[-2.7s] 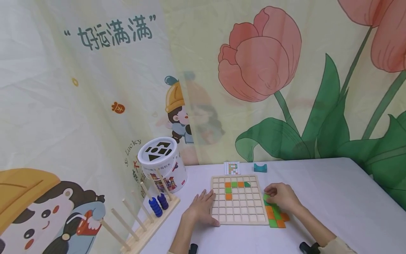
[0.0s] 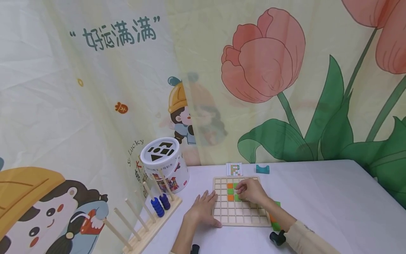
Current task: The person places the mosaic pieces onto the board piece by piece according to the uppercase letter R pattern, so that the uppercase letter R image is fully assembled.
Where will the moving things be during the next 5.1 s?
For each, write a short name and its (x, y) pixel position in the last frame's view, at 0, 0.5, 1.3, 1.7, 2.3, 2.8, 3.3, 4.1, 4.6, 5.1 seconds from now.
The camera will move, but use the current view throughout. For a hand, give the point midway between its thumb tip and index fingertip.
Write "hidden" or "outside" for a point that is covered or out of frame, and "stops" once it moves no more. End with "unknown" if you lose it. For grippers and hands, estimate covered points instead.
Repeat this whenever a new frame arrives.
orange square tile: (272, 212) (272, 212) (272, 212) (272, 212) (272, 212) (272, 212) (271, 211) (271, 209) (260, 197) (248, 196)
right hand: (237, 194) (244, 191) (261, 193) (269, 200) (274, 209) (270, 210) (270, 211) (271, 204) (260, 193) (249, 190)

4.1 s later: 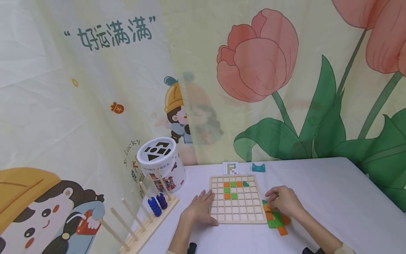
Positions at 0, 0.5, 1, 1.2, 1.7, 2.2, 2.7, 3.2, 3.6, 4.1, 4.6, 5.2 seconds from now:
orange square tile: (266, 207) (256, 195) (245, 194) (241, 194) stops
dark green quarter-circle tile: (265, 202) (265, 202) (265, 202) (265, 202) (265, 202) (265, 202) (265, 202) (265, 202) (264, 202) (264, 198) (254, 194) (247, 194)
right hand: (267, 202) (256, 191) (245, 188) (242, 188) (240, 190) (242, 191) (250, 189) (262, 198) (262, 203) (262, 195) (254, 190) (247, 191)

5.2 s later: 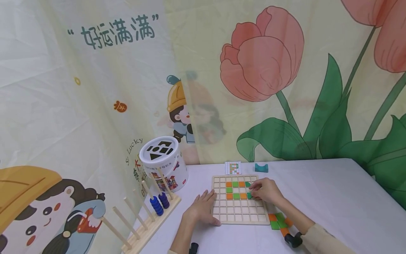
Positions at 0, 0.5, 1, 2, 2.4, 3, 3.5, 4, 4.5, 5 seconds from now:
light green square tile: hidden hidden hidden (277, 203) (276, 202) (263, 190) (254, 189) (250, 189) stops
right hand: (250, 192) (250, 192) (254, 191) (276, 202) (276, 198) (264, 186) (254, 185) (250, 185) (249, 187) (252, 186)

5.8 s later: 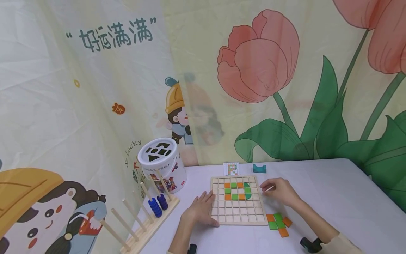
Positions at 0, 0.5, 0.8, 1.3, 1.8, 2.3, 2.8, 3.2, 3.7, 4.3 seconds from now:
light green square tile: (278, 217) (278, 217) (278, 217) (278, 217) (273, 211) (262, 206) (249, 203) (241, 202) (235, 201) (228, 204)
right hand: (261, 192) (267, 203) (273, 214) (276, 216) (271, 207) (261, 202) (249, 199) (240, 198) (234, 198) (227, 201)

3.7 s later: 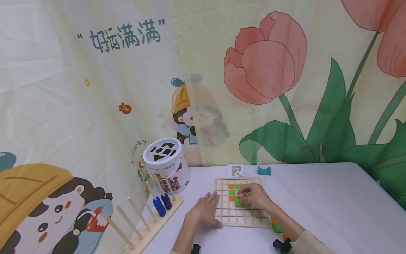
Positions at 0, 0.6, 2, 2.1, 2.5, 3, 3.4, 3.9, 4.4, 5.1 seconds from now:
orange square tile: (275, 221) (275, 221) (275, 221) (275, 221) (275, 221) (275, 221) (276, 219) (264, 210) (252, 205) (241, 203)
right hand: (238, 199) (231, 202) (257, 205) (260, 206) (269, 213) (272, 221) (274, 215) (262, 205) (251, 201) (239, 199)

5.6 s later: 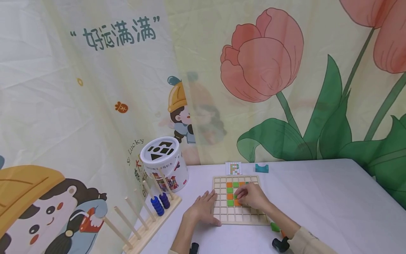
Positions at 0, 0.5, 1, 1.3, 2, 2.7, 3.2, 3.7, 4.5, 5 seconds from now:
orange square tile: (292, 225) (292, 225) (292, 225) (292, 225) (292, 225) (291, 221) (285, 216) (264, 210) (243, 206) (235, 207)
right hand: (236, 200) (239, 199) (253, 197) (261, 199) (279, 217) (287, 220) (285, 211) (263, 205) (242, 201) (234, 204)

